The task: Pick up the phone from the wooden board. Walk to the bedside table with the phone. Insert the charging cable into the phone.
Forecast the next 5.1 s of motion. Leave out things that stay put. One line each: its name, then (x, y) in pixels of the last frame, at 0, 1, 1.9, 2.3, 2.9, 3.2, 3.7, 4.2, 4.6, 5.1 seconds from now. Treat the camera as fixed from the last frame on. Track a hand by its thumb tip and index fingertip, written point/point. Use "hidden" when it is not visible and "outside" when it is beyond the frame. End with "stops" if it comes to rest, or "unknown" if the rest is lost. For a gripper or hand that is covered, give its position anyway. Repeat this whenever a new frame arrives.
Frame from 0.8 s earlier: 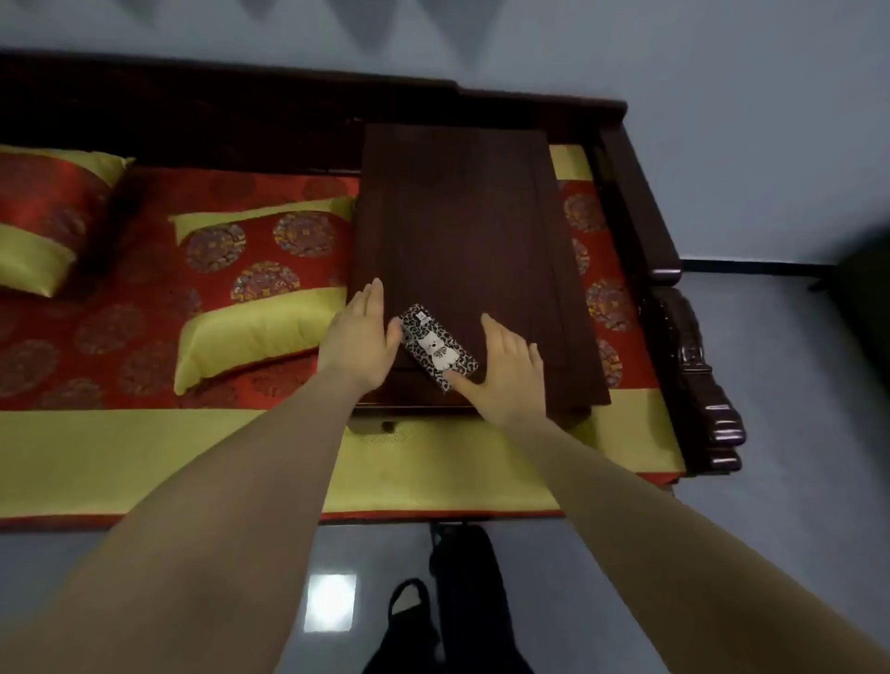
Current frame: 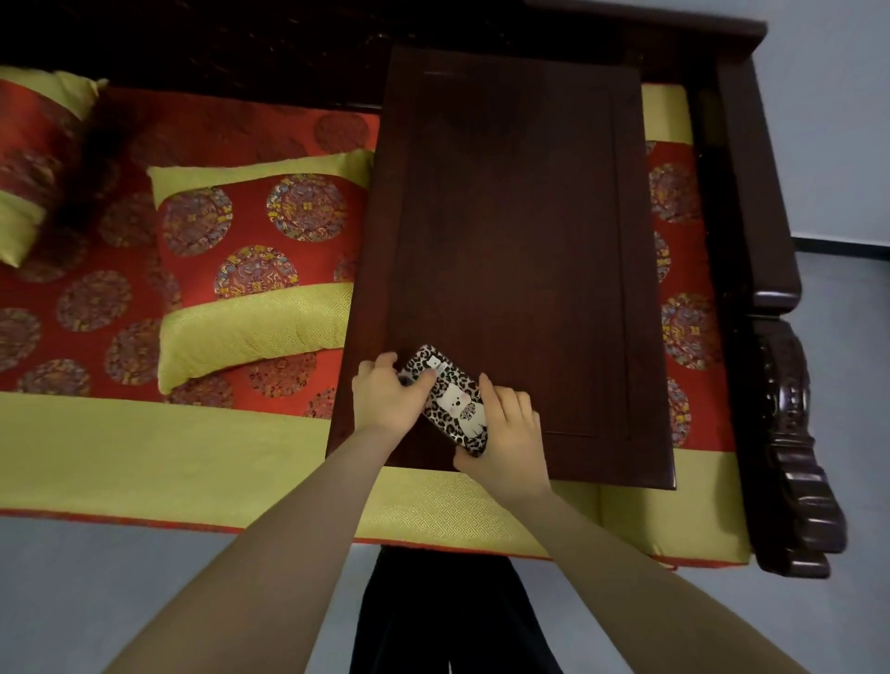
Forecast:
phone in leopard-print case: (451, 400) outside outside outside outside outside outside outside outside outside
left hand: (428, 368)/(399, 355) outside outside outside outside outside outside outside outside outside
right hand: (458, 452)/(481, 381) outside outside outside outside outside outside outside outside outside

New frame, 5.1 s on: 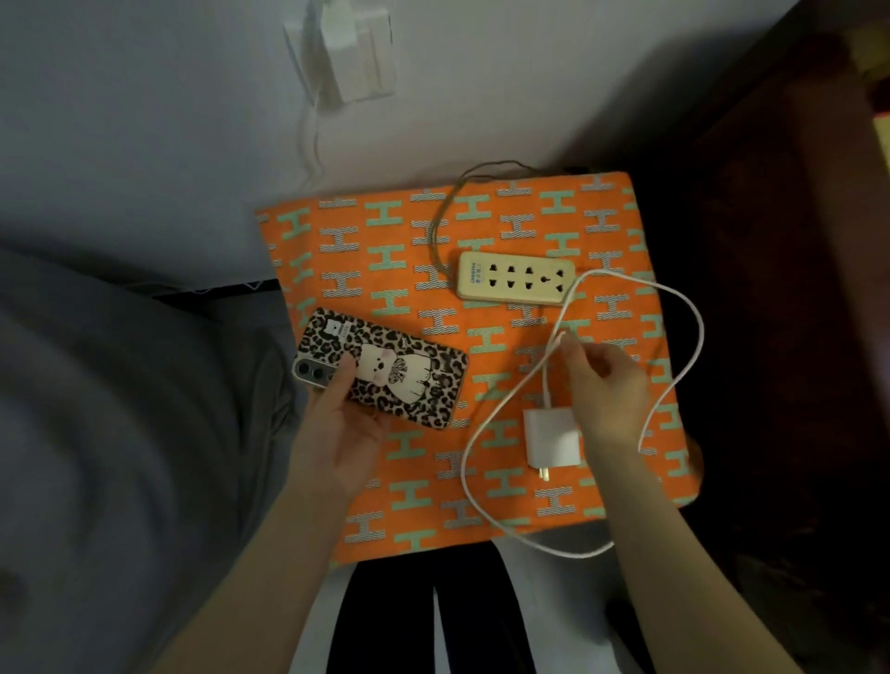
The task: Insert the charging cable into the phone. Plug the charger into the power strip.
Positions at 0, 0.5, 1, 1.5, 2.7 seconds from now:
phone in leopard-print case: (381, 367) (399, 352) (399, 349) (398, 355) (420, 380)
white charging cable: (659, 402) (662, 395) (667, 408) (663, 413) (687, 379)
white charger adapter: (552, 438) (552, 438) hidden hidden (584, 272)
left hand: (357, 360)/(364, 339) (369, 343)/(388, 330) (370, 339)/(393, 320) (366, 342)/(386, 323) (496, 296)/(491, 227)
right hand: (569, 331)/(568, 346) (529, 345)/(520, 342) (490, 364)/(490, 362) (482, 382)/(483, 384) (561, 273)/(614, 224)

